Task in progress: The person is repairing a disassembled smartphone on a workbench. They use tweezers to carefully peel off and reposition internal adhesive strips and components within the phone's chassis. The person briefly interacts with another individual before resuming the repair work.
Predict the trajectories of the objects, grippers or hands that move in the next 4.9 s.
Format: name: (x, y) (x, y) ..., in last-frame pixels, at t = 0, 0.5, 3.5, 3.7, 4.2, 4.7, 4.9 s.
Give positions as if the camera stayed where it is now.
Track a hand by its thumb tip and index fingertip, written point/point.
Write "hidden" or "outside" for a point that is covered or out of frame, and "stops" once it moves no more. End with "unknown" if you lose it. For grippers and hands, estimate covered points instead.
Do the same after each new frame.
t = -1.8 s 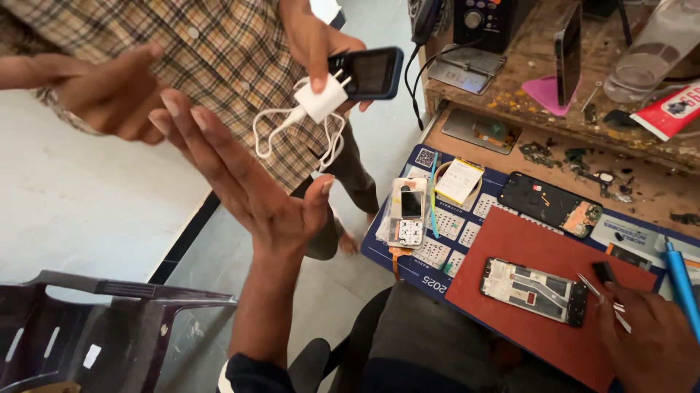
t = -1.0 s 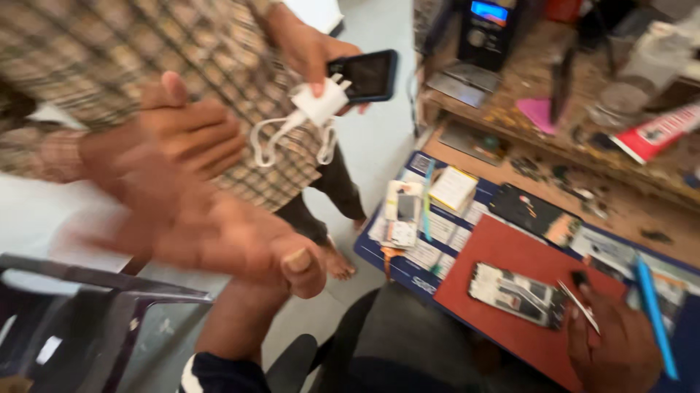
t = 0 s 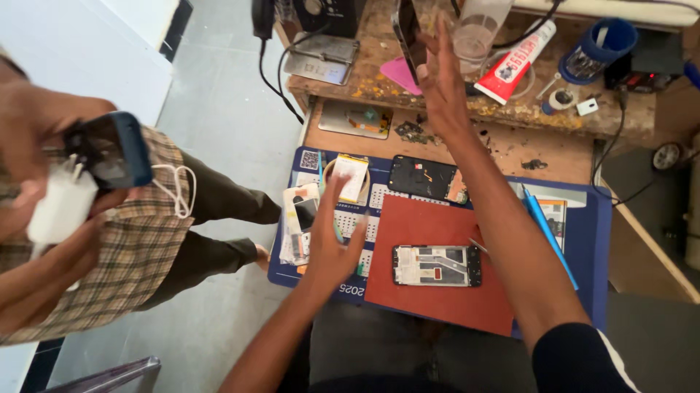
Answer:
left hand: (365, 215)/(336, 168) (440, 62)/(399, 10) unknown
right hand: (407, 43)/outside (440, 8)/outside unknown

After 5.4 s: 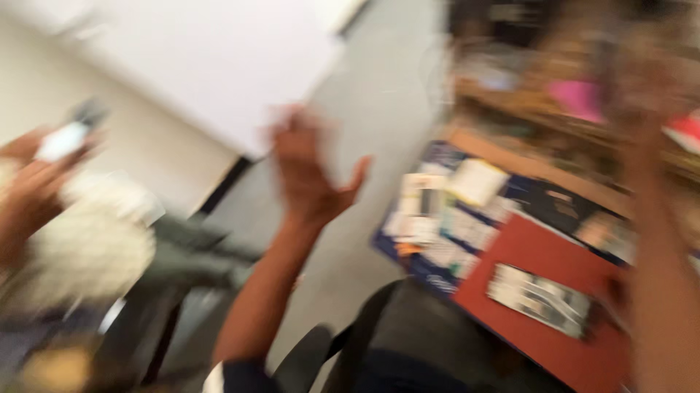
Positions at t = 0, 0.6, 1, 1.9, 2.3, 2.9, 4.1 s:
pointed metal tweezers: (615, 315) (615, 315) (615, 315) (615, 315) (606, 313) (622, 339) (582, 342)
left hand: (364, 155)/(333, 111) (372, 149)/(339, 98) (481, 278)/(499, 246) (492, 315)/(495, 290) (508, 311)/(518, 265) (521, 291)/(532, 260) (564, 288)/(565, 278)

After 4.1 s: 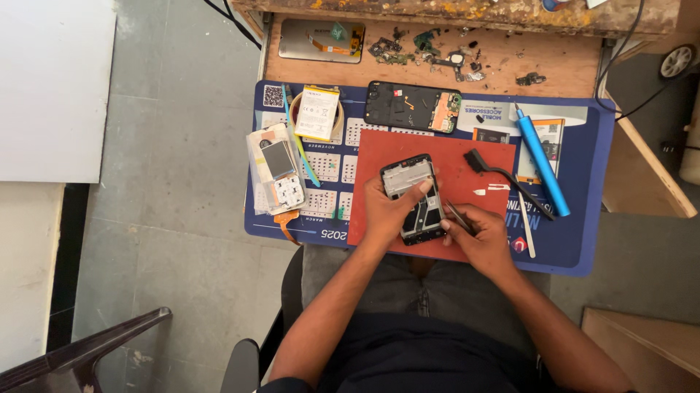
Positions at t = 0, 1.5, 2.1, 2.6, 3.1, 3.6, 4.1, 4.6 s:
smartphone chassis frame: (415, 199) (425, 215) (424, 216) (426, 217) (439, 223) (435, 224) (423, 220) (416, 241)
pointed metal tweezers: (462, 219) (470, 219) (466, 221) (466, 222) (474, 221) (475, 222) (479, 222) (472, 214)
left hand: (427, 184)/(425, 172) (448, 216)/(445, 218) (446, 217)/(443, 208) (440, 222)/(436, 185) (442, 227)/(451, 194) (441, 227)/(449, 197) (433, 226)/(437, 199) (430, 230)/(429, 200)
right hand: (445, 224)/(442, 210) (468, 225)/(472, 209) (465, 229)/(470, 215) (464, 231)/(470, 217) (472, 229)/(477, 216) (479, 226)/(481, 216) (476, 226)/(479, 210) (468, 218)/(469, 201)

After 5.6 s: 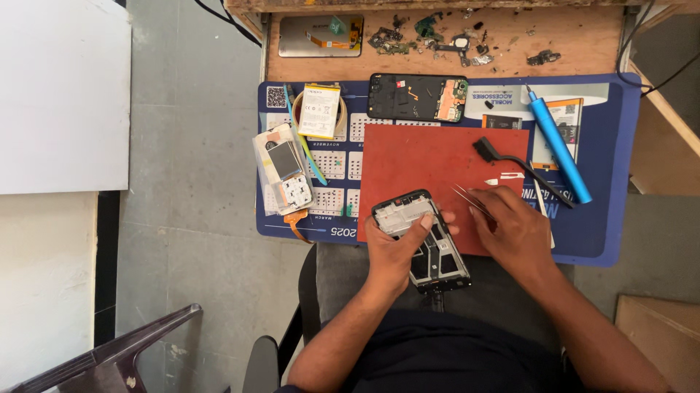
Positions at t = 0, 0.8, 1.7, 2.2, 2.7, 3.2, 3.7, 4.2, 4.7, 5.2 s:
smartphone chassis frame: (422, 241) (424, 241) (425, 242) (427, 244) (423, 249) (416, 247) (412, 241) (441, 210) (435, 215) (434, 218)
pointed metal tweezers: (475, 203) (473, 201) (473, 198) (475, 200) (477, 203) (488, 183) (496, 196) stops
left hand: (430, 217)/(436, 208) (434, 219)/(440, 211) (432, 219)/(438, 210) (436, 217)/(440, 213) (436, 226)/(436, 221) (420, 224)/(419, 213) (425, 225)/(421, 207) (427, 226)/(419, 195) (416, 225)/(412, 195) (415, 232)/(411, 201)
right hand: (474, 208)/(473, 192) (472, 207)/(471, 190) (472, 206)/(471, 189) (474, 206)/(473, 189) (476, 206)/(474, 190) (496, 201)/(489, 184) (447, 281)/(434, 237) (452, 246)/(448, 230) (463, 244)/(454, 228) (464, 245)/(452, 230)

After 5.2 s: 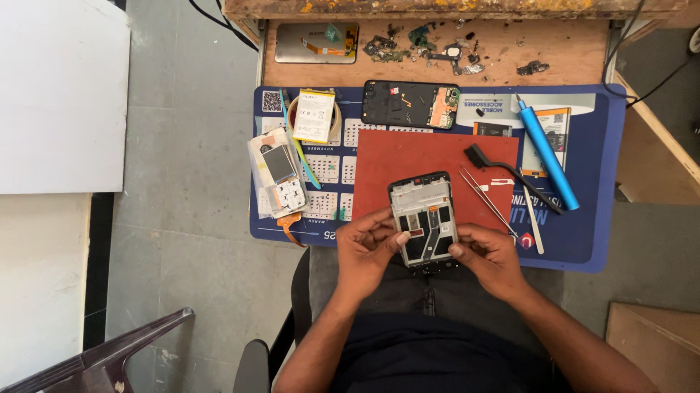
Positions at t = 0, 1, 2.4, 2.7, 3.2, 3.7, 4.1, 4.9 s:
smartphone chassis frame: (424, 221) (426, 224) (409, 249) (413, 254) (411, 260) (417, 263) (429, 275) (426, 285)
black cleaning brush: (510, 171) (510, 171) (495, 169) (505, 167) (495, 183) (490, 199) (450, 242) (451, 239)
left hand: (406, 234)/(402, 204) (406, 236)/(402, 208) (401, 227)/(418, 208) (405, 233)/(421, 211) (397, 231)/(416, 211) (418, 240)/(429, 223) (437, 250)/(446, 235) (433, 257)/(443, 240)
right hand: (453, 248)/(442, 233) (455, 253)/(444, 240) (499, 187)/(508, 171) (499, 187)/(509, 170) (500, 188)/(506, 184) (502, 204)/(498, 199) (460, 251)/(446, 240) (479, 253)/(450, 240)

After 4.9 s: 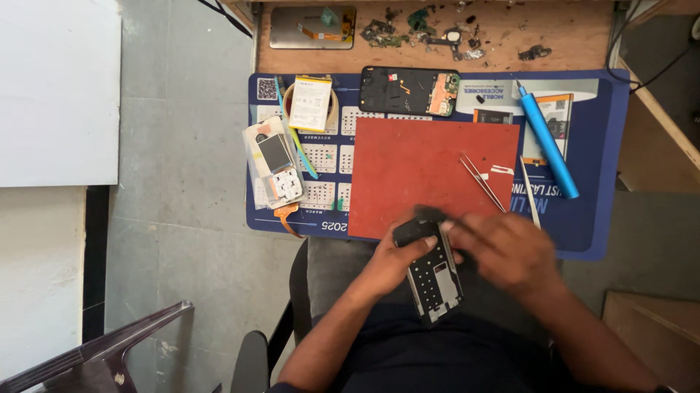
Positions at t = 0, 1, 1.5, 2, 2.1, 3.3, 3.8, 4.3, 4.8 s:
smartphone chassis frame: (428, 269) (430, 262) (421, 253) (426, 233) (424, 232) (388, 208) (390, 206) (390, 204) (387, 185)
black cleaning brush: (453, 223) (455, 229) (485, 208) (444, 216) (442, 215) (451, 208) (448, 208) (442, 208) (495, 168)
left hand: (434, 241)/(444, 224) (438, 241)/(447, 221) (425, 231)/(434, 211) (434, 245)/(430, 200) (430, 241)/(424, 197) (385, 208)/(365, 177) (386, 207)/(366, 175) (386, 204)/(368, 169) (366, 182)/(358, 141)
right hand: (481, 236)/(452, 223) (461, 235)/(459, 220) (486, 211)/(487, 198) (455, 232)/(447, 208) (455, 230)/(445, 206) (474, 231)/(451, 196) (473, 227)/(451, 199) (461, 226)/(442, 197) (495, 200)/(484, 170)

